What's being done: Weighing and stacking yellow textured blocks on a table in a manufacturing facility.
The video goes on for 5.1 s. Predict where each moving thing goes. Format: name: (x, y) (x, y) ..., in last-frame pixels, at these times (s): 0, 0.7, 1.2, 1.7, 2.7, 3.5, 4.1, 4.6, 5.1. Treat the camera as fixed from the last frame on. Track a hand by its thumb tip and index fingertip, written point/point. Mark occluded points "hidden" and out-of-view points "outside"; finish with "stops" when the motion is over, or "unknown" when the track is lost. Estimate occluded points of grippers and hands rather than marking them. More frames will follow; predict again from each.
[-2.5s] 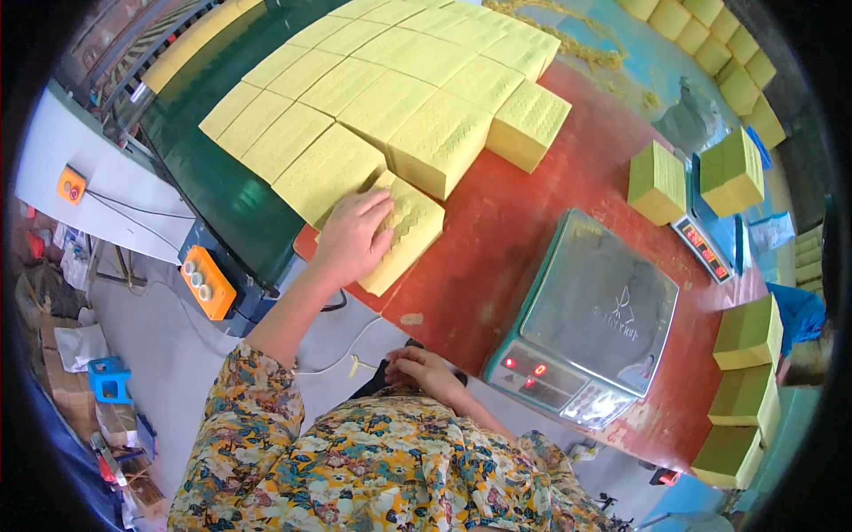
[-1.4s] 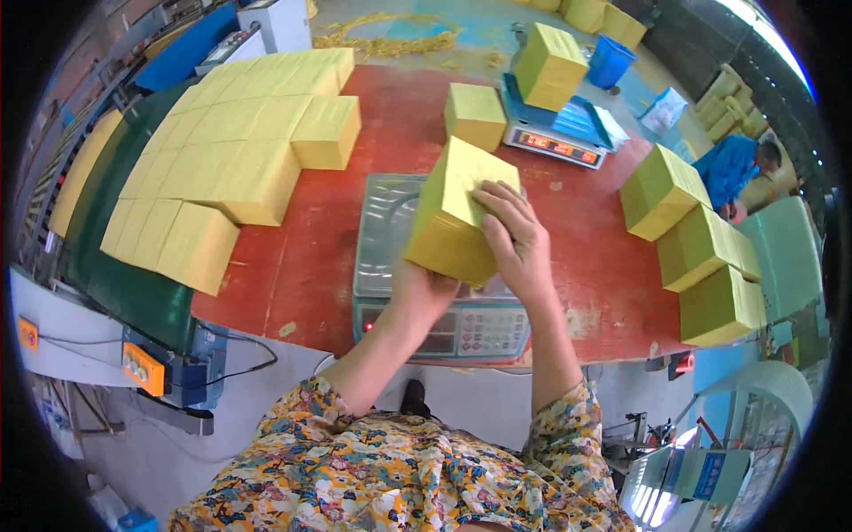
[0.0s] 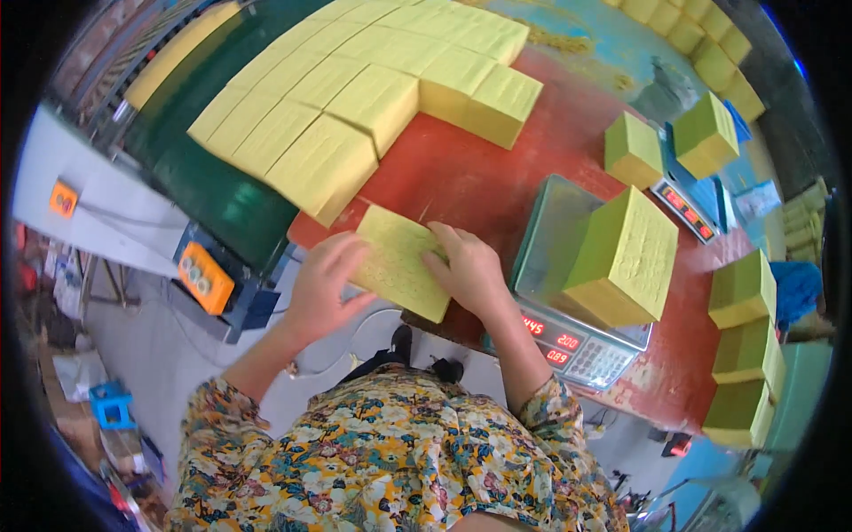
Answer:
yellow embossed paper block: (622, 258) (622, 258) (622, 258) (622, 258) (581, 286) (597, 262) stops
yellow embossed paper block: (399, 262) (398, 319) (660, 202) (659, 220) (638, 211) (661, 225) stops
left hand: (368, 311)/(376, 268) (363, 339)/(375, 315) (669, 178)/(654, 177) (673, 197)/(646, 192) (607, 190)/(614, 199) (485, 275)/(503, 269) (515, 283)/(533, 282) (503, 245)/(519, 249) (500, 119)/(500, 112)
right hand: (430, 257)/(435, 230) (454, 352)/(465, 310) (705, 241)/(677, 229) (691, 253)/(668, 243) (671, 244)/(655, 221) (631, 369)/(630, 349) (628, 369)/(626, 355) (614, 360)/(607, 350) (539, 308)/(524, 301)

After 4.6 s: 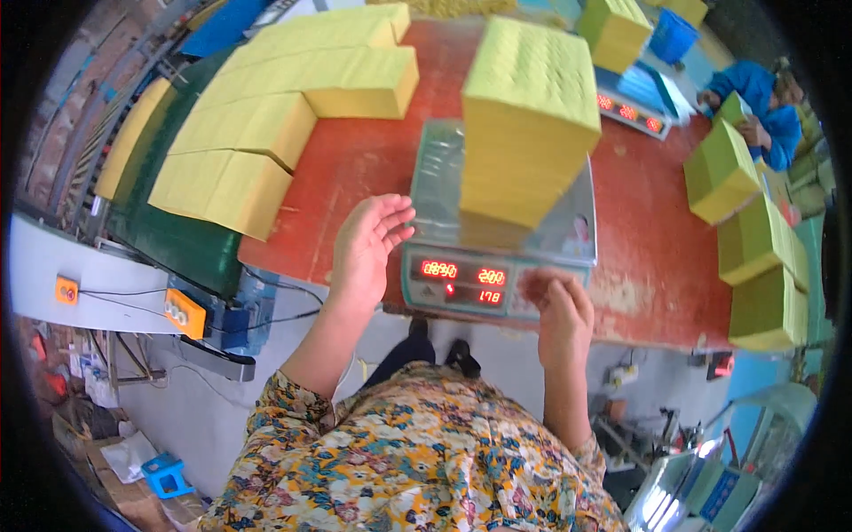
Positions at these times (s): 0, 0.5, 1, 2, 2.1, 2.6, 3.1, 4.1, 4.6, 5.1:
yellow embossed paper block: (382, 82) (382, 82) (383, 78) (340, 259) (333, 260) (334, 277) (390, 338) (645, 260) stops
left hand: (369, 201)/(395, 200) (374, 94)/(374, 88) (388, 85)/(384, 83) (342, 239)/(340, 210) (317, 241)/(307, 209) (293, 290)/(315, 283) (329, 343)/(355, 321) (628, 263)/(621, 260) (558, 336)/(565, 334) (346, 268)/(358, 270)
right hand: (553, 285)/(538, 276) (434, 251)/(418, 248) (414, 232)/(400, 226) (379, 329)/(370, 329) (388, 308)/(375, 307) (360, 316)/(357, 309) (448, 384)/(443, 367) (646, 316)/(642, 302) (652, 344)/(648, 340) (511, 300)/(501, 296)

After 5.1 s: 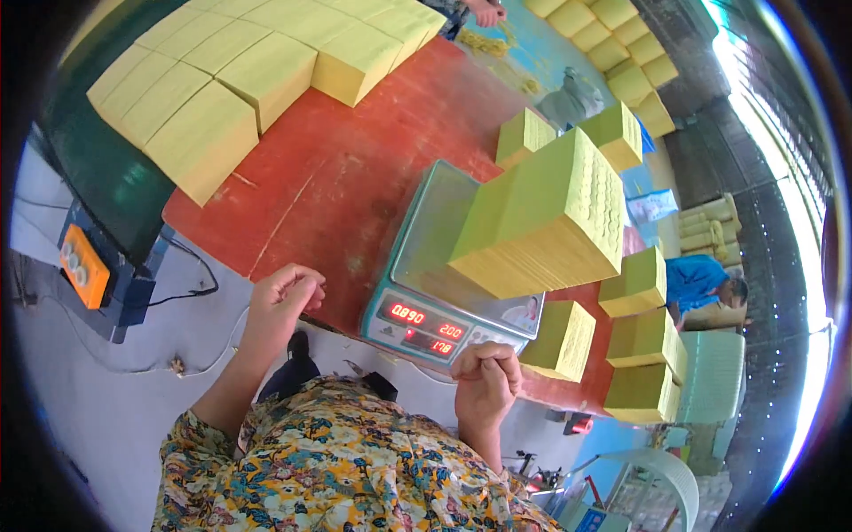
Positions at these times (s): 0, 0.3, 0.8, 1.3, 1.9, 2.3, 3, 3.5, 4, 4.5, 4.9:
thin sheaf of yellow paper: hidden hidden hidden hidden (585, 343) (557, 386) (652, 210) (596, 188) (588, 192) (596, 195) (596, 195)
left hand: (313, 282)/(322, 286) (315, 261)/(323, 263) (334, 251)/(342, 252) (562, 380)/(570, 372) (558, 361)/(561, 359) (536, 412)/(551, 399) (636, 185)/(614, 195) (571, 153)/(555, 166) (562, 157)/(549, 168) (508, 164)/(493, 183) (329, 272)/(329, 289)
right hand: (487, 361)/(481, 357) (461, 367)/(454, 361) (480, 422)/(475, 421) (530, 443)/(526, 443) (531, 434)/(527, 434) (552, 403)/(547, 389) (651, 260)/(658, 237) (610, 219)/(623, 201) (603, 226)/(616, 212) (620, 285)/(621, 273) (532, 375)/(528, 367)

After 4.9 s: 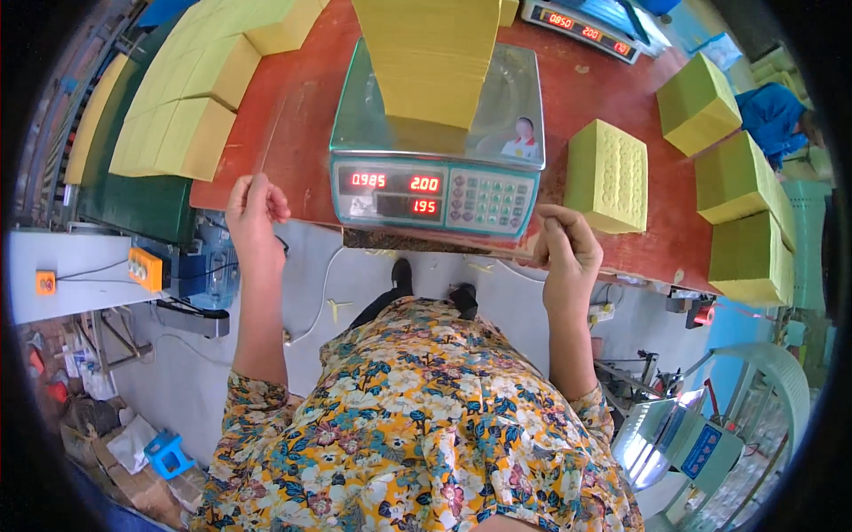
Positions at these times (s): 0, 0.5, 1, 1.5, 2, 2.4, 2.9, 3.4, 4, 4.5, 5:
few yellow paper sheets: hidden hidden hidden outside outside (602, 204) (625, 168) (623, 175) stops
left hand: (262, 173)/(270, 187) (309, 181)/(317, 197) (295, 89)/(303, 86) outside outside (559, 290)/(574, 265) (491, 278)/(502, 256) (473, 266)/(481, 247) (425, 260)/(435, 247) (356, 209)/(369, 204) (335, 23)/(362, 15)
right hand: (550, 222)/(539, 212) (551, 235)/(541, 225) (538, 223)/(527, 216) (503, 217)/(494, 208) (520, 211)/(504, 198) (600, 229)/(593, 203) (632, 185)/(628, 162) (634, 191)/(639, 167) (643, 197)/(662, 166) (576, 205)/(589, 172) (514, 98)/(511, 77)

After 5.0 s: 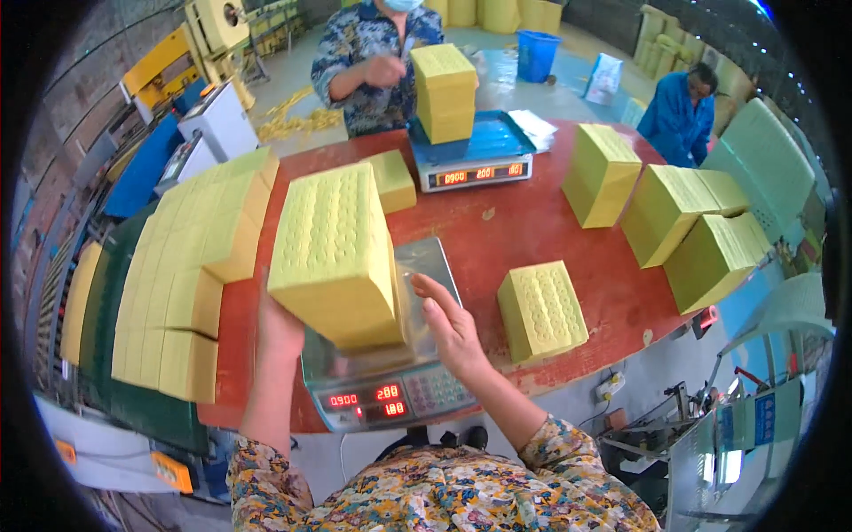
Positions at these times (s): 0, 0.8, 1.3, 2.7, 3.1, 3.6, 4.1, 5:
yellow embossed paper block: (369, 326) (436, 349) (433, 362) (639, 303) (621, 301) (596, 298) (614, 309) (645, 295)
yellow embossed paper block: (330, 253) (411, 299) (400, 298) (646, 252) (647, 263) (599, 238) (617, 247) (695, 263)
left hand: (269, 276)/(288, 257) (336, 282)/(382, 273) (336, 265)/(370, 266) (626, 254)/(617, 259) (639, 271)/(621, 268) (575, 245)/(567, 248) (599, 254)/(588, 254) (688, 270)/(664, 260)
right hand: (425, 308)/(420, 282) (458, 349)/(463, 320) (446, 368)/(438, 365) (642, 301)/(626, 304) (641, 312)/(627, 311) (596, 286)/(582, 288) (616, 301)/(602, 299) (667, 334)/(666, 325)

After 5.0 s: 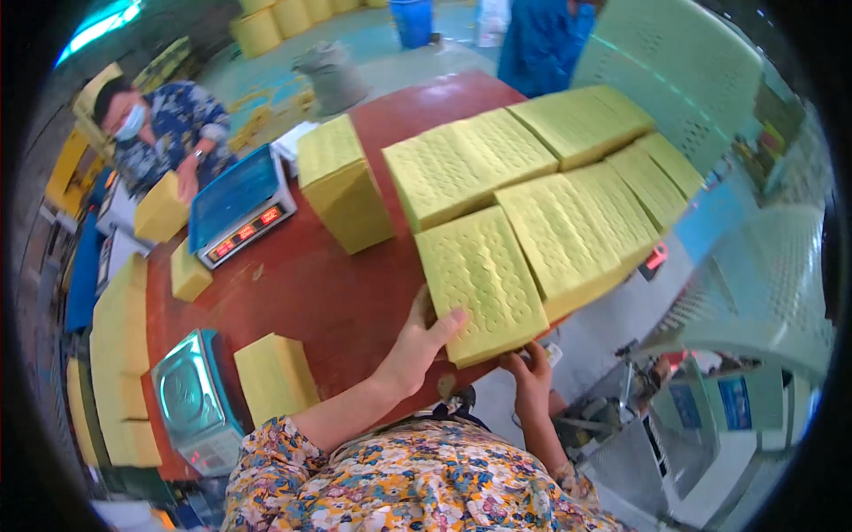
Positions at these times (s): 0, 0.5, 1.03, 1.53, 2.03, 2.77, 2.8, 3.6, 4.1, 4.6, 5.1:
yellow embossed paper block: (418, 337) (446, 321) (446, 321) (446, 321) (446, 321) hidden hidden hidden hidden hidden hidden
yellow embossed paper block: (481, 286) (465, 277) stops
tall yellow paper stack: (342, 181) (342, 181) (370, 201) (382, 208) (385, 221) (372, 223) (372, 223) (341, 221) (341, 237) (326, 205) (326, 163)
tall yellow paper stack: (429, 180) (429, 180) (429, 180) (429, 180) (429, 180) (429, 180) (429, 180) (405, 201) (409, 217) (385, 194) (380, 155)
tall yellow paper stack: (479, 156) (479, 156) (479, 156) (479, 156) (479, 156) (479, 156) (479, 156) (479, 168) (484, 179) (461, 166) (451, 134)
tall yellow paper stack: (519, 141) (519, 141) (519, 141) (519, 141) (519, 141) (519, 141) (519, 141) (542, 144) (544, 154) (522, 147) (515, 121)
tall yellow paper stack: (562, 128) (562, 128) (562, 128) (562, 128) (562, 128) (562, 128) (562, 128) (584, 123) (582, 134) (563, 129) (563, 109)
tall yellow paper stack: (614, 114) (614, 114) (614, 114) (614, 114) (614, 114) (614, 114) (614, 114) (614, 111) (611, 123) (593, 117) (596, 101)
left hand: (452, 308)/(440, 282) (292, 129)/(290, 133) (343, 153)/(359, 159) (343, 167)/(359, 173) (349, 175)/(369, 182) (341, 280)/(336, 255) (348, 285)/(345, 259) (366, 307)/(354, 292) (382, 306)/(366, 295) (368, 269)/(348, 258) (357, 221)/(337, 207)
right hand: (509, 358)/(517, 340) (526, 356)/(527, 347) (529, 355)/(539, 339) (528, 357)/(533, 345) (527, 358)/(532, 345) (556, 350)/(555, 337) (559, 329)/(558, 315) (631, 125)/(629, 138) (632, 142)/(630, 155) (612, 124)/(609, 141) (604, 94)/(602, 114)

